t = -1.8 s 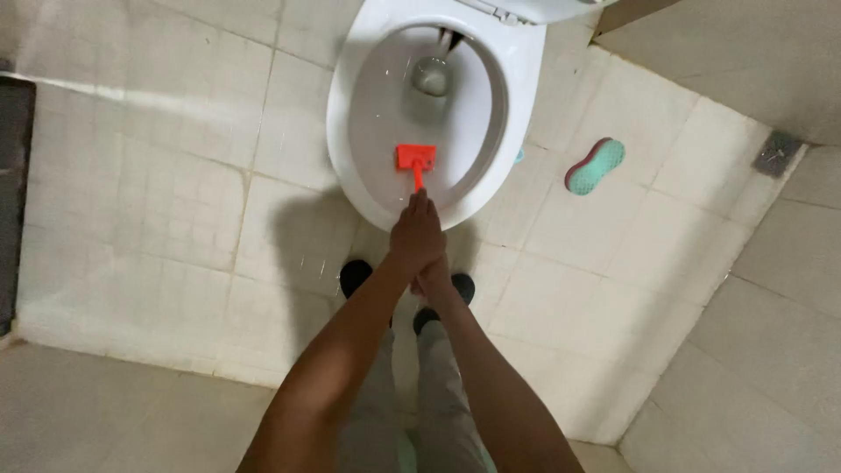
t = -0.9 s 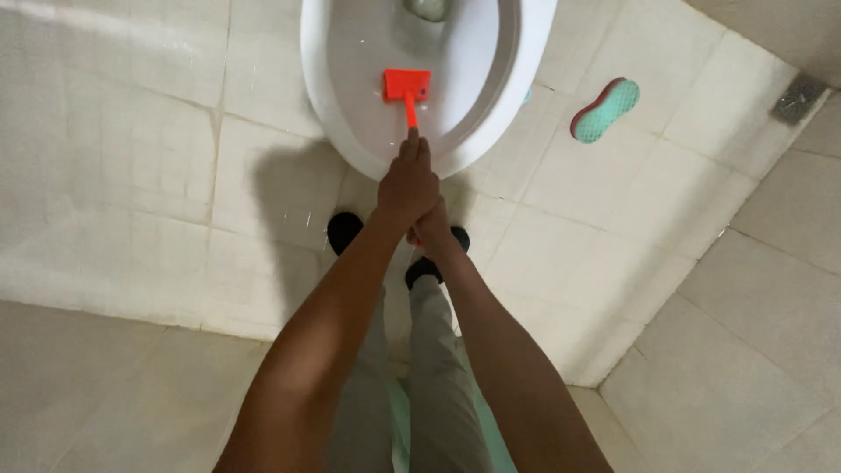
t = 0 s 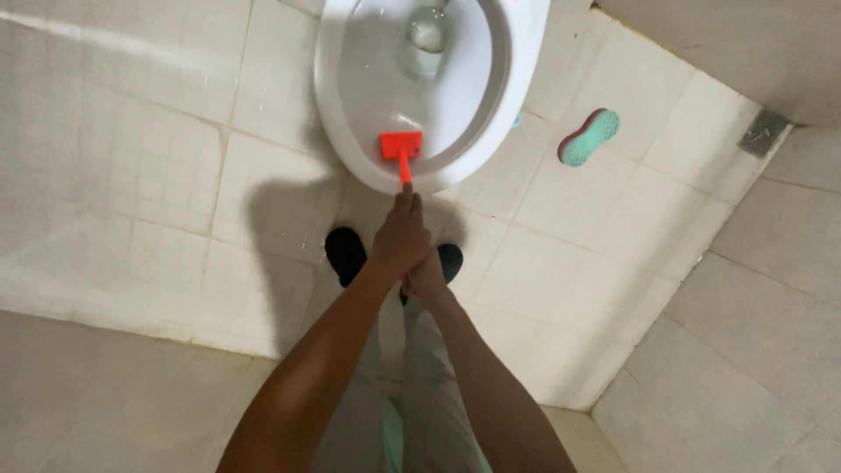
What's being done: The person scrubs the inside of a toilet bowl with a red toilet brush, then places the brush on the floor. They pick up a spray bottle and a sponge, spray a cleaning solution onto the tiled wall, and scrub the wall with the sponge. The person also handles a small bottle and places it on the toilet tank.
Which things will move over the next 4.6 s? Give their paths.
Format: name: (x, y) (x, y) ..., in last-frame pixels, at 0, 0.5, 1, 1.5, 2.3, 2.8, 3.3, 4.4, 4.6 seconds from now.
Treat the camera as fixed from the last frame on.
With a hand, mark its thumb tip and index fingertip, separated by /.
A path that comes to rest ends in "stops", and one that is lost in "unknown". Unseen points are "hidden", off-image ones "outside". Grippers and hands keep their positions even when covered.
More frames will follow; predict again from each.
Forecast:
red toilet brush: (405, 168) (392, 170) (391, 185) (369, 140) (371, 181) (374, 206) (409, 234) (511, 220) (547, 184)
left hand: (424, 230)/(414, 194) (411, 236)/(400, 197) (413, 241)/(402, 205) (397, 193)/(381, 161) (394, 232)/(381, 199) (389, 260)/(382, 226) (428, 300)/(424, 258) (477, 272)/(489, 256) (511, 236)/(518, 227)
right hand: (404, 242)/(398, 251) (392, 254)/(389, 273) (396, 256)/(389, 269) (384, 214)/(378, 235) (380, 259)/(383, 269) (382, 274)/(379, 268) (422, 296)/(414, 314) (503, 270)/(499, 278) (521, 236)/(520, 249)

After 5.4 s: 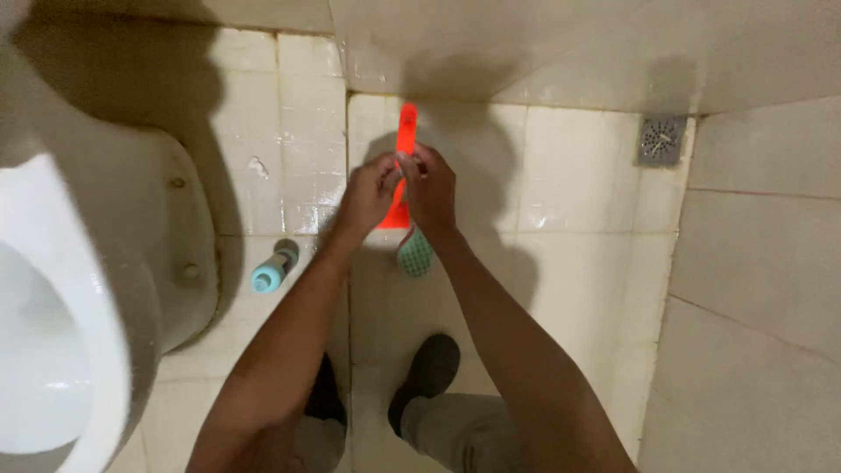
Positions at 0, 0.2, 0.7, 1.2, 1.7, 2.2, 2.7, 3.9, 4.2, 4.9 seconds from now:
red toilet brush: (403, 155) (416, 155) (423, 150) (402, 140) stops
green and pink sponge: (417, 250) (417, 250) (417, 250) (417, 250) (462, 253) (495, 256) (496, 275) hidden hidden hidden
left hand: (399, 169)/(406, 159) (414, 147)/(425, 136) (421, 130)/(429, 124) (435, 171)/(429, 141) (483, 315)/(463, 260) (469, 265)/(475, 223) (464, 265)/(477, 232) unknown
right hand: (409, 160)/(409, 153) (421, 129)/(423, 120) (427, 106)/(425, 111) (448, 161)/(463, 130) (463, 268)/(448, 242) (473, 258)/(485, 212) (481, 280)/(494, 234) unknown

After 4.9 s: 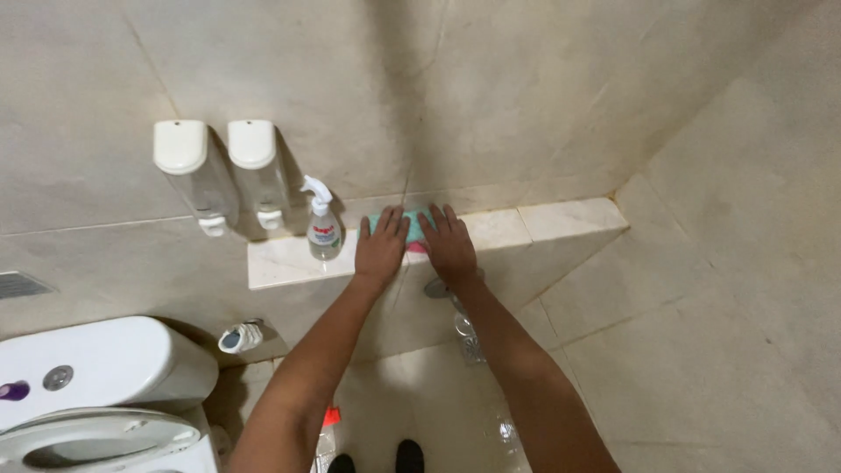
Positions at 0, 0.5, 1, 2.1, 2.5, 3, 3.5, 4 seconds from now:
green and pink sponge: (413, 230) (425, 222) (426, 225) (419, 225) (419, 228) (309, 200) stops
left hand: (403, 245)/(405, 217) (413, 241)/(414, 213) (417, 242)/(417, 214) (417, 242)/(411, 213) (416, 244)/(410, 218) (353, 317)/(333, 284) outside outside
right hand: (418, 245)/(421, 214) (430, 241)/(430, 213) (430, 243)/(434, 215) (423, 247)/(422, 213) (424, 250)/(422, 217) (348, 319)/(337, 283) outside/(216, 438) outside

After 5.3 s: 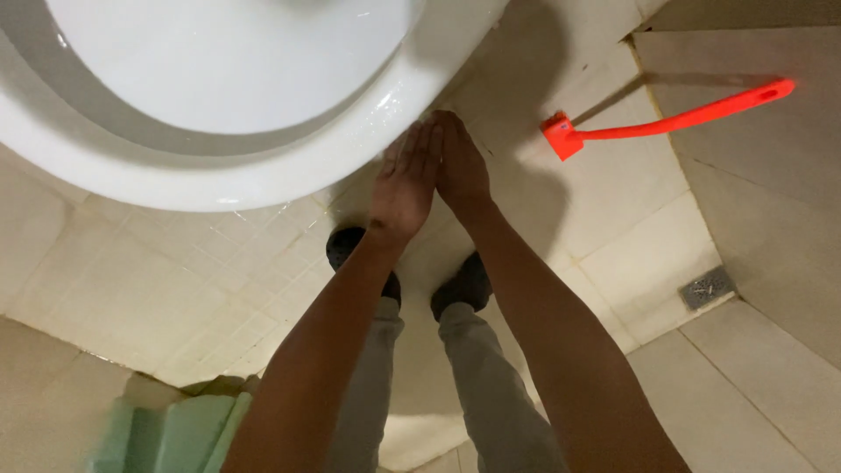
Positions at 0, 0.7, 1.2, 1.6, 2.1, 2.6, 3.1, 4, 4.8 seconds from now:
small light blue bottle: (428, 121) (438, 247) (512, 111) outside outside outside outside outside outside
left hand: (430, 165)/(435, 126) (435, 419)/(454, 347) unknown
right hand: (433, 142)/(435, 110) (448, 341)/(455, 292) unknown

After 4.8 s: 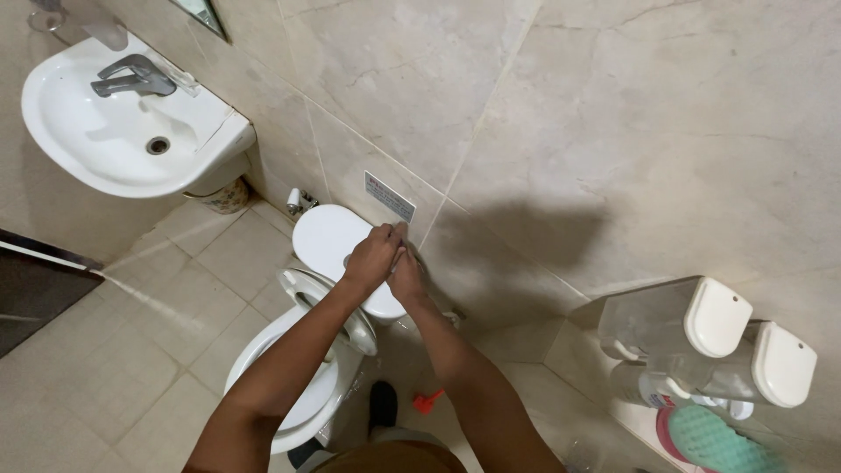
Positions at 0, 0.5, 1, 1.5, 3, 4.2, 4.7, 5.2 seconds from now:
small light blue bottle: (397, 259) (400, 260) (386, 259) (387, 257) (387, 256) (362, 247) stops
purple bottle cap: (385, 245) (396, 246) (389, 248) (388, 247) (390, 245) (361, 234) stops
left hand: (403, 251)/(401, 230) (395, 257)/(399, 227) (387, 268)/(377, 235) (382, 264)/(382, 242) (388, 264)/(386, 243) (348, 264)/(340, 238) (305, 278)/(301, 252) (297, 275)/(301, 248)
right hand: (383, 266)/(395, 236) (386, 264)/(401, 229) (392, 267)/(392, 228) (380, 256)/(388, 234) (382, 255)/(390, 231) (346, 263)/(349, 243) (315, 261)/(312, 245) (304, 285)/(310, 264)

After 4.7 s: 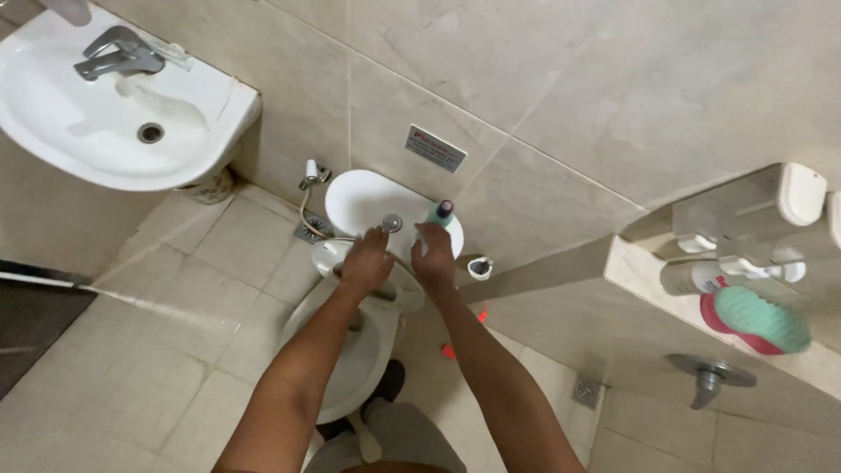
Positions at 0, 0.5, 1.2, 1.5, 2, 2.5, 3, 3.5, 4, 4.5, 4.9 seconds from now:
left hand: (389, 258)/(382, 231) (377, 254)/(378, 227) (381, 254)/(390, 233) (383, 256)/(392, 236) (386, 250)/(394, 236) stops
right hand: (420, 242)/(421, 225) (384, 265)/(390, 244) (363, 265)/(391, 226) (368, 267)/(386, 245) (370, 266)/(391, 235) (366, 265)/(395, 231) (368, 262)/(391, 237) (372, 259)/(391, 239) stops

